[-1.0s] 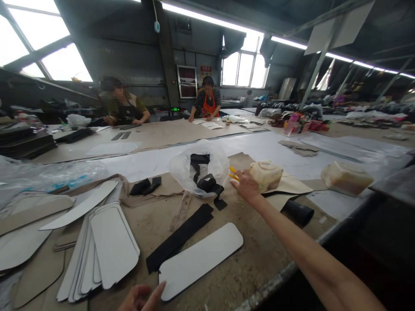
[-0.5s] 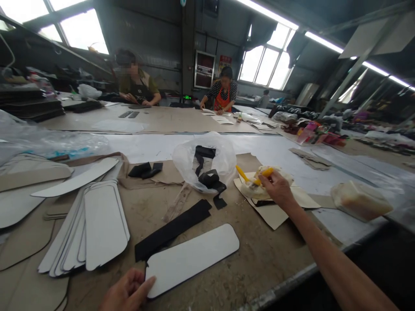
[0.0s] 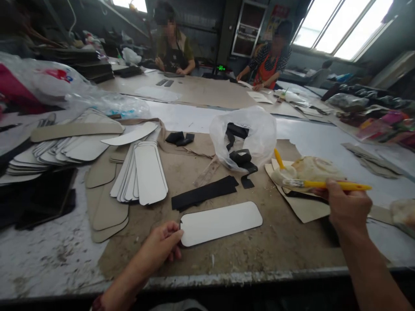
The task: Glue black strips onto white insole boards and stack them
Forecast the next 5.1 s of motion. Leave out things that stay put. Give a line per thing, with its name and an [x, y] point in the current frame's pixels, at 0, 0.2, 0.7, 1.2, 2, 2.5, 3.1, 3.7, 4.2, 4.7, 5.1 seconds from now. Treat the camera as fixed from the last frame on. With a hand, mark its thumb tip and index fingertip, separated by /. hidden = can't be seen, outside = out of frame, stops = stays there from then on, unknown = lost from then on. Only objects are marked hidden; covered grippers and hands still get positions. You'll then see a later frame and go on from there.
yellow-handled glue brush: [324, 185] [260, 212] [231, 228] [279, 221] [229, 180] [227, 187] [264, 238] [256, 219] [251, 214] stops
black fabric strip: [204, 192] [204, 192] [204, 192] [204, 192] [199, 192] [208, 188] [215, 263] [213, 231] [215, 227] stops
left hand: [187, 229]/[183, 236] [187, 234]/[183, 239] [186, 238]/[181, 241] [187, 236]/[182, 241] [162, 210]/[164, 217] [199, 197]/[200, 182] [180, 279]/[184, 288] [181, 236]/[174, 252] [180, 234]/[172, 250] stops
right hand: [328, 176]/[329, 181] [266, 205]/[264, 203] [233, 221]/[235, 222] [281, 220]/[282, 218] [222, 183]/[226, 184] [224, 188]/[221, 189] [251, 243]/[254, 251] [249, 218]/[249, 220] [245, 214]/[248, 216] stops

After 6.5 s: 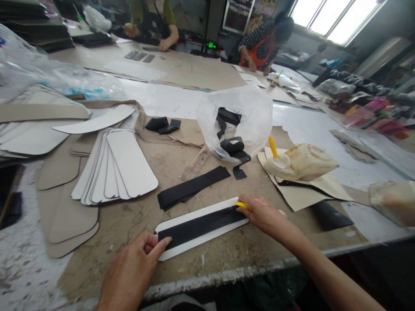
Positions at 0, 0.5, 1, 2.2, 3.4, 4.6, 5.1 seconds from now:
yellow-handled glue brush: [245, 206] [243, 205] [253, 200] [247, 219] [242, 217] [235, 205] [235, 203]
white insole board: [202, 227] [202, 227] [205, 226] [178, 260] [173, 257] [177, 250] [177, 249]
black fabric strip: [202, 226] [200, 227] [205, 225] [178, 260] [173, 257] [176, 250] [175, 250]
left hand: [164, 238]/[154, 254] [167, 237]/[155, 254] [165, 238]/[155, 254] [133, 275]/[136, 248] [135, 276]/[136, 252] [140, 271]/[138, 246] [137, 272]/[137, 248]
right hand: [240, 208]/[242, 209] [239, 209]/[241, 207] [239, 205]/[250, 211] [231, 224]/[239, 228] [223, 224]/[229, 226] [224, 208]/[235, 215] [221, 205]/[232, 212]

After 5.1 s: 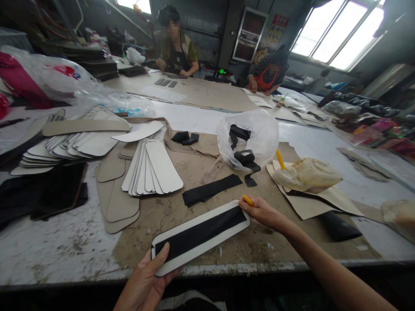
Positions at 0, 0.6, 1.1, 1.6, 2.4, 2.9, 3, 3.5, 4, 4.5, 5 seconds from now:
yellow-handled glue brush: [249, 201] [249, 198] [237, 195] [184, 181] [209, 183] [309, 224] [315, 224] [304, 227] [241, 226] [274, 232] [244, 256]
white insole board: [202, 234] [206, 228] [181, 228] [153, 231] stops
black fabric strip: [202, 233] [203, 229] [174, 227] [146, 230] stops
bunch of white insole boards: [155, 168] [155, 168] [155, 168] [151, 169] [162, 178] [224, 228] [222, 230] [226, 230] stops
left hand: [175, 246]/[171, 231] [167, 240]/[170, 233] [139, 232]/[150, 228] [112, 230]/[98, 221] [124, 157]/[146, 165] [203, 225]/[200, 217] [208, 227]/[205, 219] [206, 255]/[202, 272] [196, 245]/[195, 213] [192, 246]/[192, 217] [194, 252]/[191, 223]
right hand: [238, 202]/[246, 209] [236, 204]/[243, 210] [225, 197]/[236, 209] [161, 200]/[166, 181] [188, 189]/[178, 182] [290, 225]/[267, 217] [295, 221]/[277, 211] [306, 214]/[288, 220] [238, 218]/[237, 221] [268, 224]/[269, 228] [233, 247]/[231, 247]

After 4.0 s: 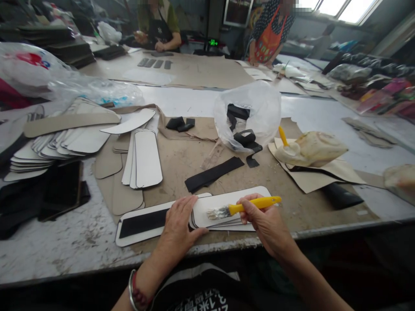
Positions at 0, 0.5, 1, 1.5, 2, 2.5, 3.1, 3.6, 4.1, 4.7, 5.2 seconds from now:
yellow-handled glue brush: [245, 207] [279, 209] [250, 234] [234, 223] [289, 203] [257, 214] [242, 158] [245, 161] [290, 177] [271, 193] [263, 189]
black fabric strip: [215, 174] [215, 174] [215, 174] [215, 174] [215, 174] [215, 174] [212, 174] [215, 168] [234, 199] [229, 207] [229, 207]
left hand: [202, 227]/[198, 199] [200, 229]/[196, 203] [202, 233]/[196, 208] [202, 235]/[195, 208] [201, 231]/[195, 207] [201, 232]/[195, 206] [192, 182]/[189, 183] [210, 177]/[200, 152] [205, 211]/[206, 214] [201, 214]/[197, 227] [201, 213]/[196, 227]
right hand: [241, 200]/[241, 203] [272, 203]/[273, 206] [239, 228]/[237, 228] [231, 217]/[231, 219] [285, 199]/[284, 199] [253, 210]/[249, 217] [236, 164]/[239, 162] [242, 163]/[241, 163] [272, 186]/[272, 186] [263, 197]/[261, 196] [259, 194]/[258, 190]

